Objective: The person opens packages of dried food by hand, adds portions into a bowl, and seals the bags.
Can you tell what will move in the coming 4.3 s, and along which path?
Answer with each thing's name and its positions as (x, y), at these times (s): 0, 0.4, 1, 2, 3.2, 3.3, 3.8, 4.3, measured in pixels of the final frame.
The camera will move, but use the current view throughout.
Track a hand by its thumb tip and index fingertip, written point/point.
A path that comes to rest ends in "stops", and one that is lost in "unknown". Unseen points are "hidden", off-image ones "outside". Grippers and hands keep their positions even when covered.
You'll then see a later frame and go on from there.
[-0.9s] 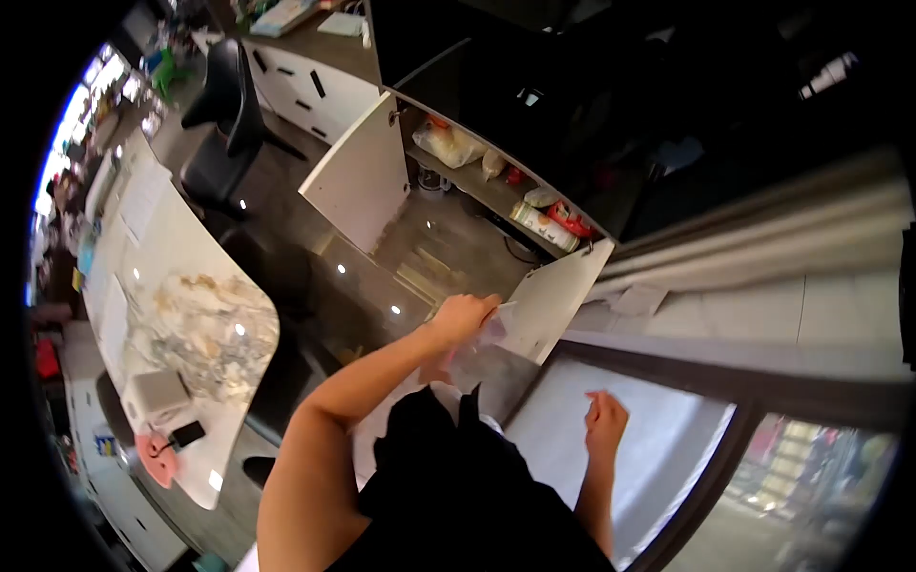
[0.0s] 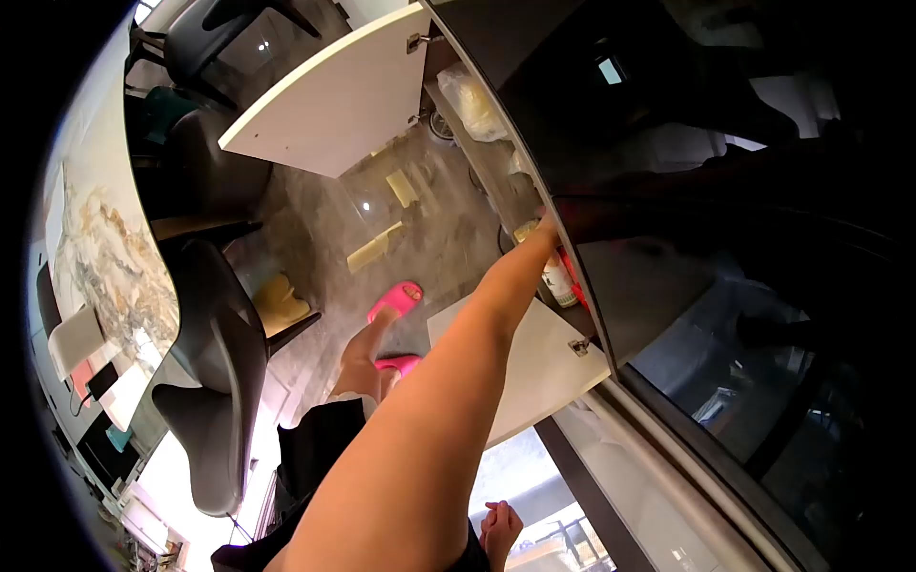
white cabinet door: (336, 97) (336, 97) (376, 109) (454, 129) (454, 129) (454, 129) hidden hidden
pink plastic bowl: (82, 379) (82, 379) (82, 379) (82, 379) (82, 379) (82, 379) (76, 367) (64, 410)
left hand: (566, 217)/(570, 206) (440, 199)/(451, 172) (322, 119)/(307, 139) (390, 505)/(394, 491) (206, 528)/(214, 527) (192, 526)/(198, 524) (118, 492)/(120, 490) (80, 460)/(81, 448)
right hand: (502, 502)/(486, 506) (511, 469)/(500, 463) (503, 410)/(501, 420) (296, 517)/(295, 516) (105, 463)/(110, 471) (97, 447)/(101, 453) (85, 391)/(87, 392) unknown

